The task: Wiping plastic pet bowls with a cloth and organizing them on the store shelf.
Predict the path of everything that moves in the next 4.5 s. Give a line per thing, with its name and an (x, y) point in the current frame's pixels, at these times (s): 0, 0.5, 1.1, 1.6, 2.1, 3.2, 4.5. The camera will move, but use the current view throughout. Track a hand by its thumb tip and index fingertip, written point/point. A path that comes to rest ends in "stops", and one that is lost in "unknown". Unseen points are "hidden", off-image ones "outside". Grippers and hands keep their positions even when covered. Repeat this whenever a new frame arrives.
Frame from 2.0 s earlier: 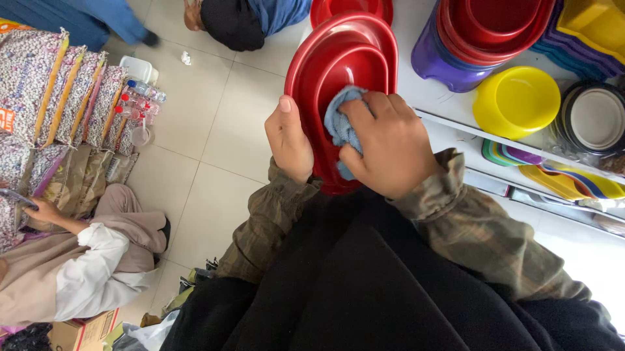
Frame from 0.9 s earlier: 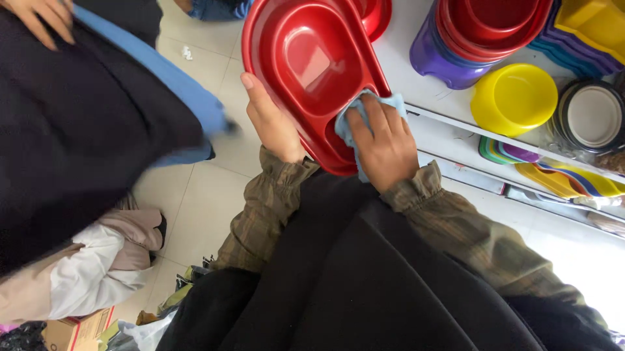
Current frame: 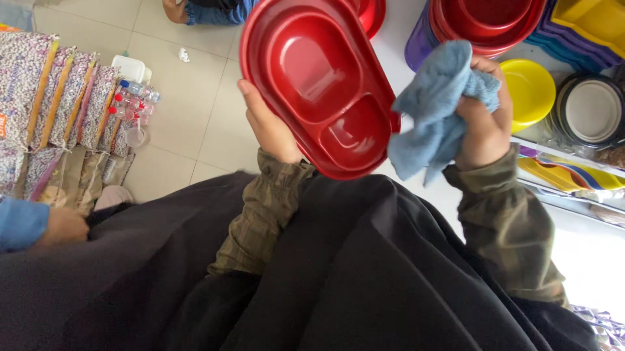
light blue cloth: (436, 109) (366, 148) (388, 95) (428, 160) (460, 161) (435, 68) (406, 171)
red double pet bowl: (318, 86) (313, 77) (318, 88) (314, 87) (387, 108) (416, 135) (337, 118)
left hand: (240, 89)/(281, 75) (233, 84)/(271, 62) (235, 88)/(273, 56) (219, 80)/(258, 37) (322, 68)/(324, 37) (363, 88)/(391, 68) (258, 70)/(288, 59)
right hand: (456, 111)/(453, 78) (346, 181)/(318, 167) (387, 114)/(382, 65) (425, 154)/(415, 128) (429, 169)/(448, 140) (426, 110)/(422, 78) (413, 181)/(406, 152)

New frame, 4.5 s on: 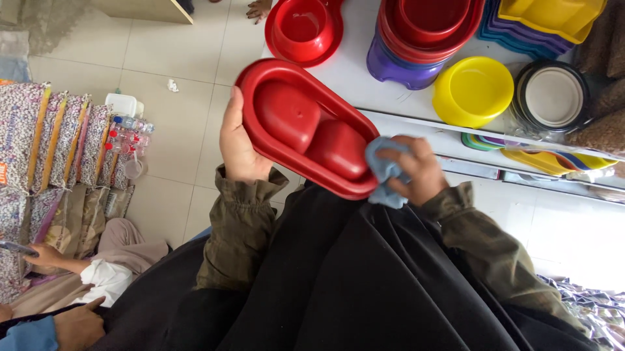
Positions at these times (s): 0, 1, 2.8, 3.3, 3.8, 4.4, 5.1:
light blue cloth: (386, 171) (379, 185) (427, 169) (433, 169) (443, 169) (432, 197) (464, 114)
red double pet bowl: (308, 127) (343, 85) (291, 14) stops
red double pet bowl: (432, 12) (432, 12) (432, 12) hidden hidden (417, 94) (395, 105)
left hand: (230, 91)/(257, 78) (306, 115)/(274, 94) (369, 4)/(352, 6) unknown
right hand: (395, 179)/(382, 152) (398, 152)/(401, 124) (464, 136)/(446, 135) (471, 136)/(455, 132) (488, 139)/(470, 135) (445, 149)/(431, 132) (463, 145)/(491, 112)

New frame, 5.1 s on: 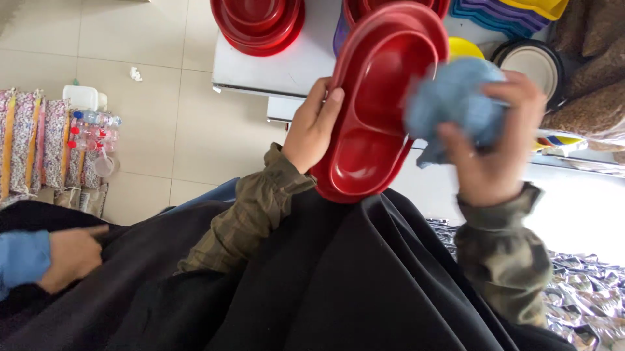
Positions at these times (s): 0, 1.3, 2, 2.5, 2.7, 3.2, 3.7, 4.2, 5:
light blue cloth: (454, 105) (394, 86) (413, 76) (366, 164) (359, 167) (383, 129) (485, 82) (371, 121) (412, 143)
red double pet bowl: (383, 105) (385, 121) (371, 121) (331, 52) (335, 47) (395, 54) (349, 76) (371, 88) (321, 67)
left hand: (338, 91)/(346, 85) (357, 114)/(357, 94) (351, 122)/(350, 102) (293, 77)/(301, 59) (298, 73)/(301, 52) (345, 125)/(348, 81) (303, 97)/(318, 85) (321, 101)/(332, 89) (277, 73)/(286, 56)
right hand: (453, 137)/(482, 103) (380, 134)/(370, 104) (411, 114)/(406, 76) (367, 162)/(372, 139) (359, 171)/(361, 150) (384, 145)/(395, 124) (467, 104)/(527, 47) (386, 153)/(373, 124) (408, 149)/(423, 118)

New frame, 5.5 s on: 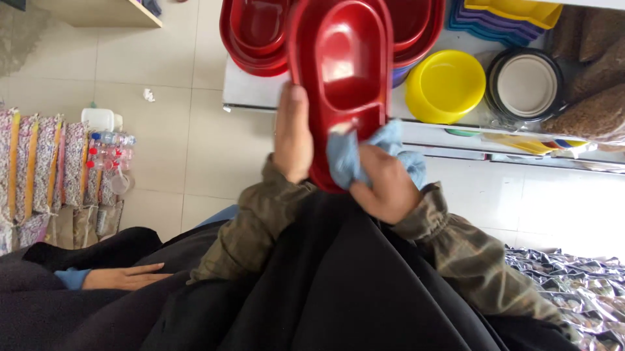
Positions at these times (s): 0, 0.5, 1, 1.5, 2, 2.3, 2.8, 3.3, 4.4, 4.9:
light blue cloth: (361, 156) (357, 138) (470, 142) (414, 148) (389, 121) (417, 89) (379, 158) (418, 102) (385, 196) (440, 179)
red double pet bowl: (342, 88) (333, 82) (333, 103) (377, 86) (379, 163) (355, 126) (365, 95) (364, 124) (348, 102) (221, 23)
left hand: (294, 88)/(314, 90) (292, 88)/(310, 83) (270, 93)/(299, 83) (314, 107)/(319, 73) (329, 132)/(370, 103) (301, 106)/(334, 83) (307, 98)/(332, 88) (314, 106)/(336, 117) (336, 151)/(337, 124) (172, 7)/outside
right hand: (357, 182)/(346, 149) (361, 165)/(362, 139) (510, 142)/(480, 109) (391, 164)/(397, 135) (363, 142)/(378, 98) (394, 104)/(409, 74) (358, 175)/(361, 149) (400, 111)/(421, 80) (391, 210)/(392, 189) (419, 169)/(436, 157)

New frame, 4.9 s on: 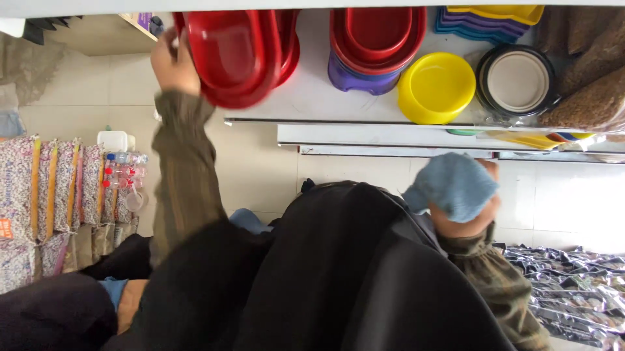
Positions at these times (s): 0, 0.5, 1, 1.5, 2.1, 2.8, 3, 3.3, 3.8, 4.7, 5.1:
light blue cloth: (452, 185) (455, 167) (448, 166) (449, 162) (454, 94) (447, 98) (449, 99) (452, 127) (463, 96) (424, 103) (446, 111)
red double pet bowl: (229, 44) (230, 26) (247, 22) (259, 27) (285, 43) stops
red double pet bowl: (377, 31) (377, 31) (377, 31) (377, 31) (411, 54) (428, 52) (428, 56) (422, 69) (423, 97) (456, 91) (486, 108)
left hand: (184, 33)/(181, 26) outside (221, 9)/outside outside (361, 43)/(352, 39) (366, 44)/(360, 40) (371, 29)/(370, 24) (325, 62)/(327, 55) (335, 119)/(343, 111) (343, 121)/(346, 109) (370, 140)/(368, 117)
right hand: (431, 176)/(447, 164) (433, 158)/(449, 148) (420, 159)/(437, 150) (421, 158)/(439, 145) (455, 64)/(467, 59) (449, 53)/(453, 44) (461, 40)/(461, 28) (439, 121)/(443, 104) (452, 114)/(511, 77) (434, 152)/(433, 118) (440, 135)/(443, 123)

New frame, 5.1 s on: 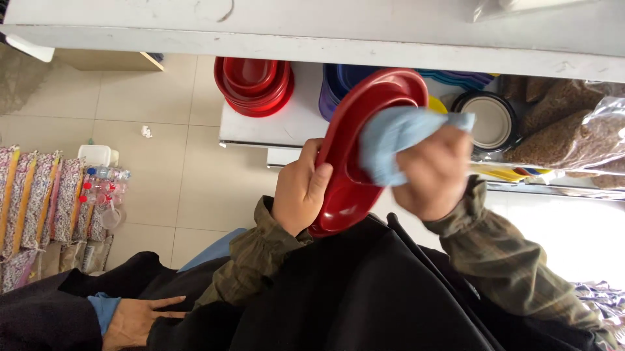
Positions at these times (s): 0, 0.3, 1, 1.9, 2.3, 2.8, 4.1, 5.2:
light blue cloth: (395, 141) (365, 130) (360, 187) (350, 210) (383, 162) (454, 131) (326, 190) (340, 166)
red double pet bowl: (356, 151) (356, 160) (322, 135) (360, 121) (368, 127) (339, 142) (307, 125) (298, 122)
left hand: (330, 165)/(332, 143) (340, 174)/(333, 146) (286, 146)/(297, 144) (319, 150)/(327, 130) (349, 186)/(344, 151) (301, 167)/(306, 135) (267, 143)/(283, 120) (268, 143)/(281, 124)
right hand: (392, 162)/(392, 152) (372, 162)/(358, 145) (381, 175)/(380, 132) (365, 214)/(356, 169) (404, 170)/(400, 117) (447, 161)/(457, 143) (342, 203)/(327, 172) (342, 193)/(333, 170)

